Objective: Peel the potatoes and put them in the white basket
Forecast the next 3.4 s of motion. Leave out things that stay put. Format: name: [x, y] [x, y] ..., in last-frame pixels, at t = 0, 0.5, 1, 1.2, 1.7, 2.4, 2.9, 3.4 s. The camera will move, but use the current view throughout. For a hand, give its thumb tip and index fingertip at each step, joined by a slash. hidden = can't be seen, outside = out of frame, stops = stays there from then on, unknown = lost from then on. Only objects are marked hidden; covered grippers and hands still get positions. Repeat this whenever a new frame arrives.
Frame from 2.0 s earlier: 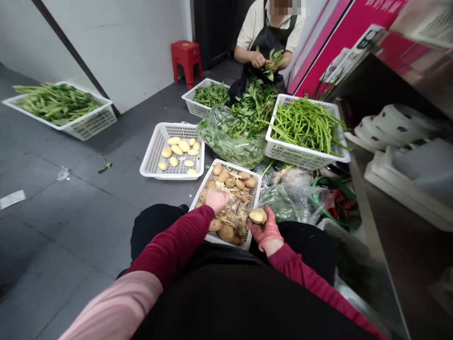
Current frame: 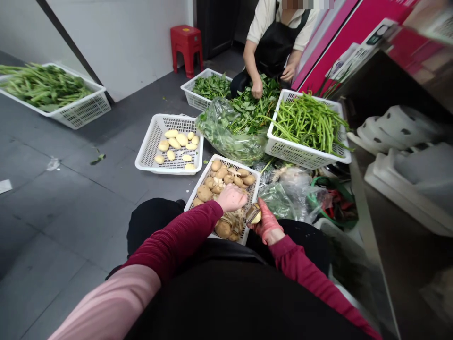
metal vegetable peeler: [250, 213] [252, 216] [253, 216] [239, 203] [243, 200] [251, 211] [243, 201] [242, 202]
oval potato: [254, 214] [255, 219] [255, 220] [254, 221] [257, 218] [259, 215] [256, 216] [260, 223]
left hand: [246, 195]/[241, 201] [247, 197]/[240, 203] [248, 199]/[242, 204] [235, 192]/[231, 197] [237, 188]/[232, 193] [240, 192]/[235, 198] [236, 189]/[232, 195] [235, 189]/[230, 195]
right hand: [258, 198]/[252, 203] [257, 200]/[254, 209] [257, 203]/[253, 208] [254, 204]/[251, 211] [260, 205]/[253, 209] [267, 202]/[259, 206] [264, 200]/[256, 205] [266, 205]/[257, 210]

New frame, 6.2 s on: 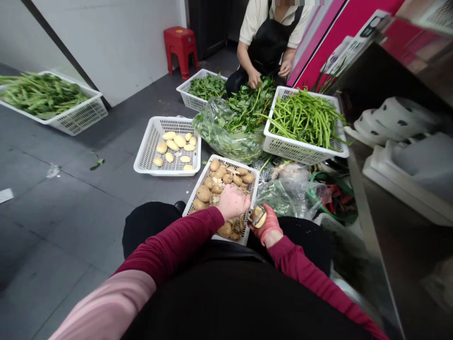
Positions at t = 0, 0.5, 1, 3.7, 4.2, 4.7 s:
metal vegetable peeler: [256, 214] [242, 202] [251, 208] [237, 203] [242, 202] [250, 208]
left hand: [246, 195]/[240, 201] [239, 190]/[234, 197] [240, 192]/[235, 198] [232, 189]/[227, 196] [242, 198]/[237, 212] [238, 196]/[234, 207]
right hand: [262, 205]/[258, 207] [255, 204]/[252, 210] [262, 204]/[252, 207] [258, 219]/[254, 206] [255, 214]/[245, 204] [255, 212]/[246, 208]

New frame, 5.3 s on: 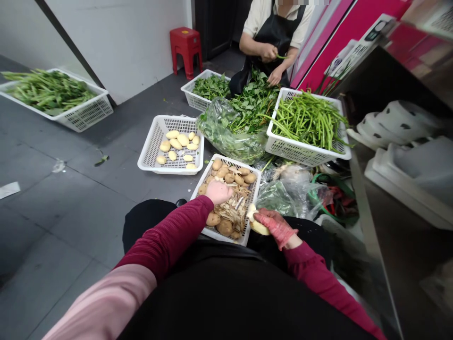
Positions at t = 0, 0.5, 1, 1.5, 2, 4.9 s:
metal vegetable peeler: [239, 201] [249, 214] [239, 199] [242, 200] [256, 215] [208, 167]
oval potato: [259, 224] [258, 221] [261, 220] [260, 217] [262, 214] [161, 165]
left hand: [232, 190]/[227, 195] [238, 194]/[233, 200] [232, 190]/[229, 194] [237, 190]/[233, 196] [244, 193]/[239, 198] [209, 163]/[210, 175]
right hand: [254, 215]/[257, 224] [256, 204]/[252, 208] [268, 198]/[257, 206] [260, 202]/[256, 205] [263, 205]/[258, 205] unknown

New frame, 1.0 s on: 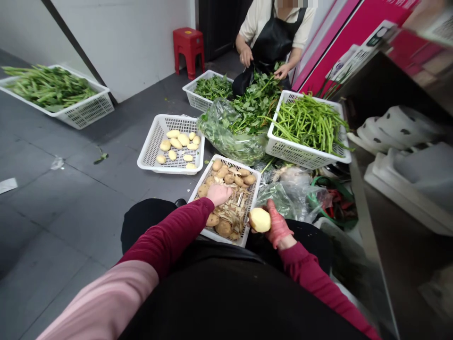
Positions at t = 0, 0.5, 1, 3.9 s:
metal vegetable peeler: [239, 199] [242, 200] [255, 215] [208, 166]
oval potato: [260, 220] [259, 217] [261, 214] [160, 164]
left hand: [232, 190]/[229, 194] [237, 190]/[233, 196] [244, 193]/[239, 198] [209, 162]/[210, 174]
right hand: [268, 198]/[256, 206] [260, 203]/[256, 205] [262, 205]/[258, 206] unknown

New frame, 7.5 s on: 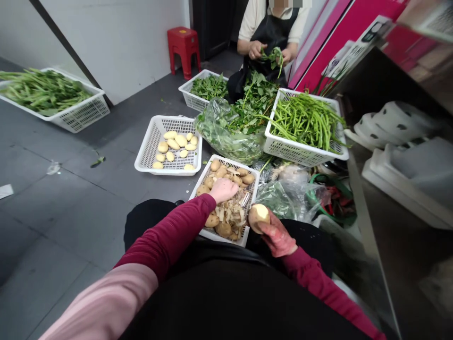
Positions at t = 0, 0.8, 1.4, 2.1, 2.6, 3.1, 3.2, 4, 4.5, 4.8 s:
metal vegetable peeler: [243, 198] [247, 207] [247, 205] [254, 218] [244, 201] [238, 196] [252, 209] [238, 202] [248, 204] [255, 217]
oblong potato: [259, 218] [264, 208] [262, 221] [260, 221] [260, 220] [259, 219] [261, 220] [260, 231] [261, 217] [260, 219]
left hand: [236, 184]/[232, 192] [237, 198]/[234, 203] [240, 192]/[235, 198] [245, 197]/[239, 202] [240, 191]/[234, 196] [237, 188]/[232, 193] [241, 189]/[236, 195] [236, 189]/[228, 196] [243, 190]/[236, 196] [247, 194]/[240, 199]
right hand: [258, 224]/[254, 208] [274, 201]/[264, 199] [265, 207]/[254, 214] [261, 207]/[255, 210] [258, 207]/[253, 210] [258, 207]/[251, 210] [259, 207]/[253, 212] [261, 210]/[256, 214] [261, 206]/[255, 209] [263, 205]/[256, 210]

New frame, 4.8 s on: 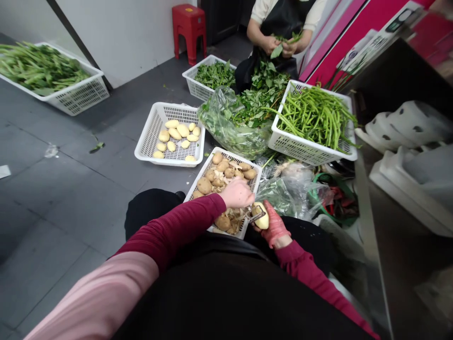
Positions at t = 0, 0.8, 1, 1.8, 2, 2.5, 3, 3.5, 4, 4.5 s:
metal vegetable peeler: [256, 213] [255, 211] [258, 221] [247, 198] [254, 210] [260, 219] [249, 201] [246, 195] [249, 200] [250, 198]
left hand: [249, 190]/[241, 194] [256, 193]/[247, 197] [258, 199]/[248, 201] [244, 184]/[237, 188] [246, 186]/[240, 191] [256, 195]/[247, 198] [247, 187]/[241, 191] [240, 180]/[234, 186] [246, 185]/[239, 190] [244, 182]/[238, 188]
right hand: [264, 201]/[257, 206] [262, 202]/[253, 205] [263, 202]/[257, 203] [268, 205]/[257, 206] [262, 217]/[258, 211] [265, 202]/[260, 204] [261, 200]/[255, 207] [271, 198]/[257, 207] [260, 204]/[253, 210] [258, 204]/[252, 214]

